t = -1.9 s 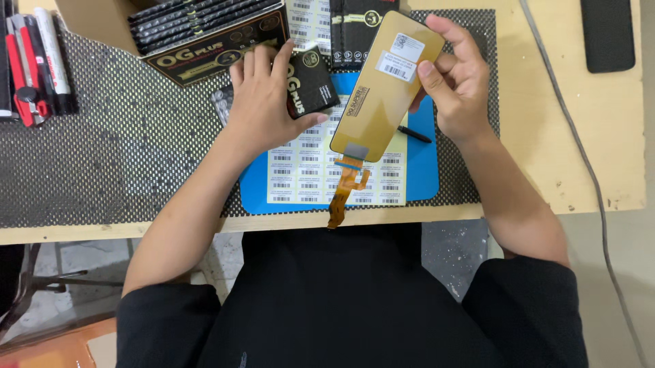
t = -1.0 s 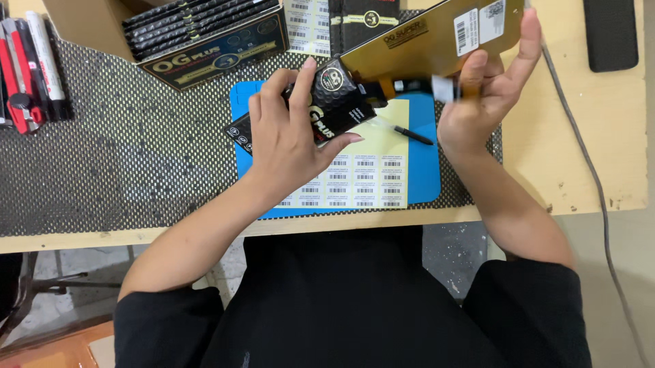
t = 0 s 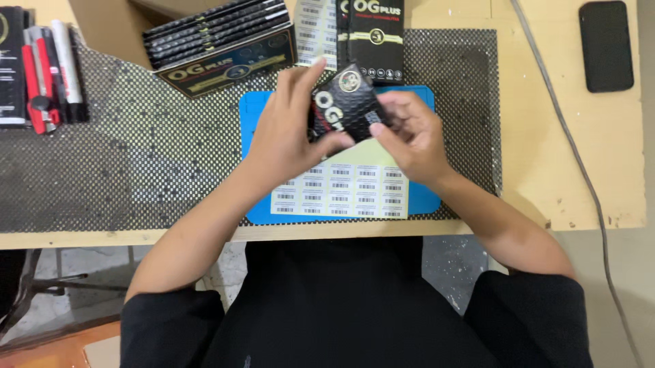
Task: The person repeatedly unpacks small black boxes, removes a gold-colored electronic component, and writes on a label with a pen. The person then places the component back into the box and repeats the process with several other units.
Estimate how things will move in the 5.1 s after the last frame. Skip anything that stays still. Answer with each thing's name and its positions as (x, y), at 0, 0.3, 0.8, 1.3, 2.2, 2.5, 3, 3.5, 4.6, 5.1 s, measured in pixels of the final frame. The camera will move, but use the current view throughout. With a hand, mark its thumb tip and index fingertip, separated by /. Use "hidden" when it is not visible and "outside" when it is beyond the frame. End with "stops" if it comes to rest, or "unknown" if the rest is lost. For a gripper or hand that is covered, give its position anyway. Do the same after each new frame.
black OG Plus sleeve: (327, 110) (315, 83) (232, 3) outside (201, 22) (201, 22) (201, 22) (201, 22) hidden hidden
black OG Plus sleeve: (376, 33) (376, 33) (376, 33) (391, 32) (385, 55) (332, 94) (330, 120) (331, 123) (299, 117) (299, 117)
gold-backed phone screen with flex cable: hidden hidden hidden hidden hidden hidden hidden (390, 106) (385, 83) (389, 85)
left hand: (355, 141)/(322, 61) (278, 82)/(284, 68) (185, 14)/outside (220, 27)/outside (248, 45)/(231, 0) (364, 175)/(296, 65) (343, 145)/(348, 88) (344, 146)/(363, 94) (343, 128)/(356, 117) (362, 162)/(366, 103)
right hand: (373, 126)/(376, 103) (392, 112)/(394, 83) (385, 95)/(390, 61) (412, 70)/(415, 55) (397, 97)/(402, 60) (358, 152)/(357, 131) (409, 114)/(389, 109) (389, 120)/(380, 119) (400, 118)/(381, 106) (413, 134)/(400, 123)

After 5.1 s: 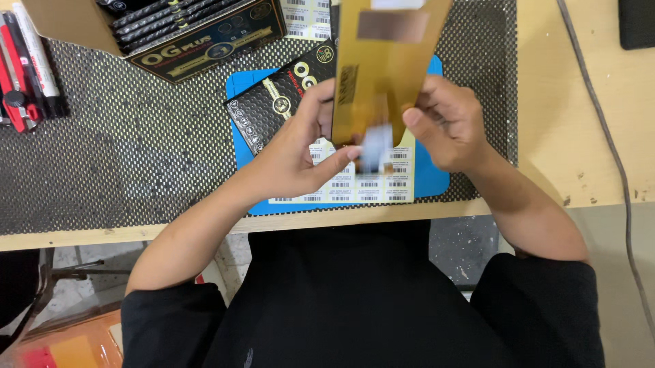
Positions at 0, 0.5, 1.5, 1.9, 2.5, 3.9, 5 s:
gold-backed phone screen with flex cable: (387, 56) (401, 60) (388, 71) (387, 69) (429, 45) (404, 58) (348, 106)
left hand: (359, 149)/(359, 81) (368, 153)/(381, 155) (359, 153)/(381, 165) (368, 155)/(363, 170) (367, 150)/(373, 152) (366, 197)/(372, 186) (359, 163)/(356, 155)
right hand: (416, 112)/(401, 99) (425, 105)/(410, 78) (416, 108)/(398, 79) (409, 110)/(394, 80) (447, 86)/(445, 47) (432, 80)/(428, 52) (385, 134)/(359, 122)

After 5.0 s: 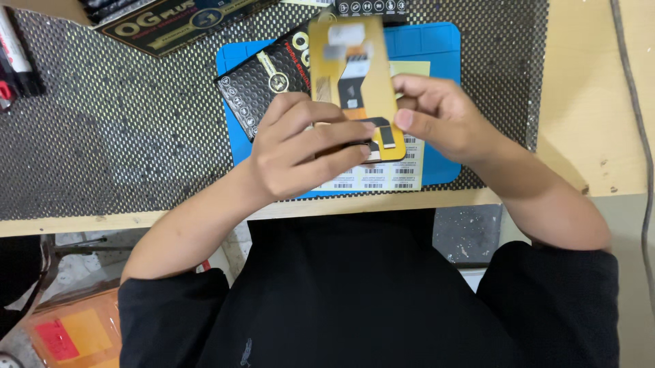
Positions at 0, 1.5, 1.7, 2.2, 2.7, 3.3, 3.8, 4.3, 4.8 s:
gold-backed phone screen with flex cable: (355, 88) (374, 15) (393, 29) (382, 7) outside outside outside outside outside
clear printed protective film: hidden (374, 15) (393, 29) (363, 79) (375, 92) (400, 109) (375, 123) (353, 114) (344, 108)
left hand: (367, 156)/(364, 146) (322, 74)/(304, 35) (355, 108)/(333, 41) (350, 91)/(341, 51) (317, 88)/(288, 49) (322, 105)/(294, 20) (313, 104)/(292, 39) (311, 84)/(266, 24) (302, 73)/(252, 17)
right hand: (397, 120)/(366, 105) outside outside (373, 139)/(370, 147) (485, 87)/(497, 89) (514, 93)/(516, 77) (474, 134)/(481, 107) (447, 148)/(452, 127) (428, 155)/(429, 132)

